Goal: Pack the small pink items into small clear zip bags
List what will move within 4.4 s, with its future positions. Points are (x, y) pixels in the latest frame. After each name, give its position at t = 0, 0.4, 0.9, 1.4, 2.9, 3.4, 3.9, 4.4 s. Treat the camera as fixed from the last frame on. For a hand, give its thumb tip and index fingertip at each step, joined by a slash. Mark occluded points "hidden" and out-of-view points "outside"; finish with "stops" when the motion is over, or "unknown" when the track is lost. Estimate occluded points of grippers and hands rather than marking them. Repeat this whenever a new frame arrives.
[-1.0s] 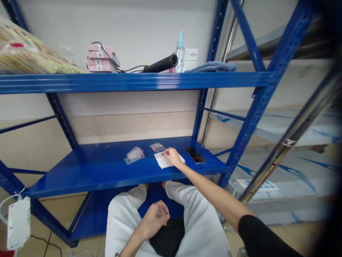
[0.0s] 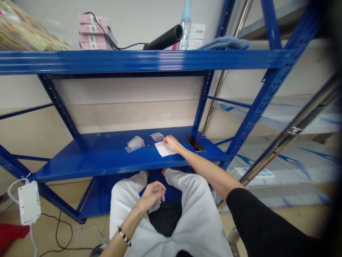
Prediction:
small clear zip bag: (156, 201) (152, 196) (155, 207) (160, 210) (153, 193) (151, 193) (152, 189) (147, 188)
left hand: (166, 191)/(166, 190) (162, 185)/(160, 183) (169, 197)/(167, 194) (172, 203)/(170, 202) (156, 179)/(158, 175) (153, 178)/(156, 173) (153, 176)/(156, 173) (145, 172)/(148, 170)
right hand: (165, 143)/(165, 144) (164, 149)/(164, 149) (164, 184)/(164, 185) (161, 192)/(162, 196) (160, 192)/(158, 194) (160, 192)/(158, 195) (172, 172)/(167, 176) (168, 143)/(167, 143)

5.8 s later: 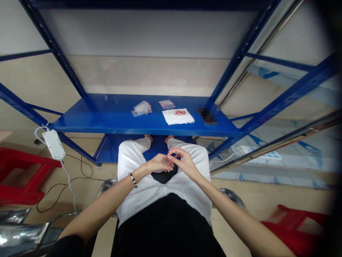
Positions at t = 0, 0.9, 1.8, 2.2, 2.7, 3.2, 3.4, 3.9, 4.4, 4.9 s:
small clear zip bag: (165, 163) (155, 154) (160, 155) (163, 159) (162, 160) (162, 168) (168, 152) (169, 149) (164, 143) (166, 140)
small pink item: hidden (148, 113) (172, 151) (168, 155) hidden hidden hidden hidden hidden hidden
left hand: (174, 168)/(173, 166) (167, 146)/(166, 146) (172, 155)/(169, 153) (173, 161)/(170, 158) (173, 163)/(172, 159) (173, 162)/(174, 155) (175, 163)/(175, 156) (175, 158)/(173, 154) (171, 152)/(169, 149) (170, 149)/(168, 150)
right hand: (169, 156)/(168, 155) (148, 114)/(149, 113) (171, 149)/(172, 150) (168, 155)/(169, 154) (168, 154)/(165, 154) (169, 153)/(169, 155) (174, 147)/(173, 149) (174, 146)/(173, 148) (171, 149)/(171, 147) (172, 148)/(171, 149)

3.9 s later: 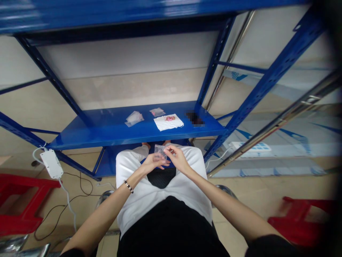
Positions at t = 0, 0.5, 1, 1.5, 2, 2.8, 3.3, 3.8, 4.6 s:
small clear zip bag: (160, 153) (156, 148) (158, 145) (158, 155) (162, 157) (162, 164) (160, 160) (162, 159) (161, 156)
left hand: (167, 161)/(165, 158) (163, 155)/(161, 153) (161, 153)/(161, 154) (156, 149)/(158, 152) (156, 149)/(158, 152) (161, 155)/(162, 159) (158, 153)/(158, 159) (160, 153)/(159, 156) (159, 149)/(160, 156)
right hand: (165, 149)/(165, 151) (162, 152)/(162, 151) (163, 152)/(164, 153) (161, 153)/(161, 154) (165, 148)/(164, 153) (161, 155)/(161, 158) (163, 155)/(164, 158) (162, 154)/(164, 157) (163, 150)/(168, 154)

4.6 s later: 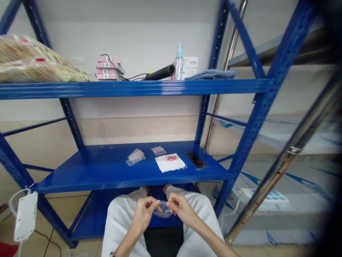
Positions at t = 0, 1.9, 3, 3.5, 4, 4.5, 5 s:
small clear zip bag: (163, 209) (157, 151) stops
small clear zip bag: hidden (136, 154) (135, 186) (160, 211) (162, 216) (161, 209) (157, 208)
left hand: (160, 200)/(161, 211) (157, 212)/(163, 214) (148, 186)/(157, 192) (164, 209)/(168, 204) (168, 217)/(172, 211) (169, 217)/(168, 208) (162, 210)/(162, 206)
right hand: (165, 201)/(170, 207) (137, 150)/(139, 148) (141, 186)/(142, 185) (163, 199)/(163, 200) (165, 202)/(163, 205) (162, 207)/(161, 210) (171, 203)/(162, 203)

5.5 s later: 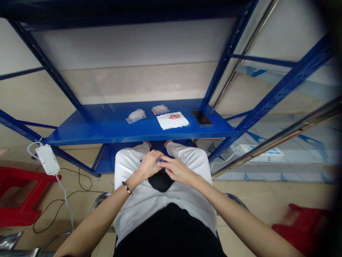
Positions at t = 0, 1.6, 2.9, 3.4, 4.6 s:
small clear zip bag: (160, 161) (153, 155) (149, 161) (152, 166) (152, 163)
left hand: (162, 164)/(164, 159) (158, 153)/(158, 153) (153, 148)/(154, 149) (161, 156)/(160, 154) (162, 156)/(161, 155)
right hand: (167, 168)/(156, 166) (178, 118)/(178, 118) (180, 115)/(180, 115) (164, 158)/(164, 157) (171, 147)/(168, 145)

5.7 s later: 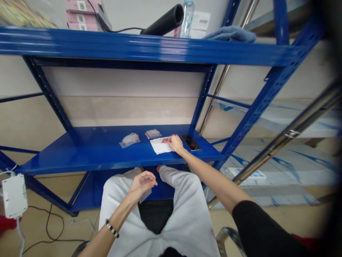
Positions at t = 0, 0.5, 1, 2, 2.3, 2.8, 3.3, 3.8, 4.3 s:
small clear zip bag: (145, 192) (146, 203) (149, 209) (147, 198) (146, 199) (146, 193) (142, 187) (143, 199) (149, 213)
left hand: (157, 180)/(155, 178) (160, 192)/(160, 189) (164, 201)/(163, 199) (153, 182)/(152, 180) (157, 184)/(154, 183) (151, 173)/(155, 174) (146, 171)/(146, 171) (153, 184)/(154, 182) (165, 209)/(165, 202)

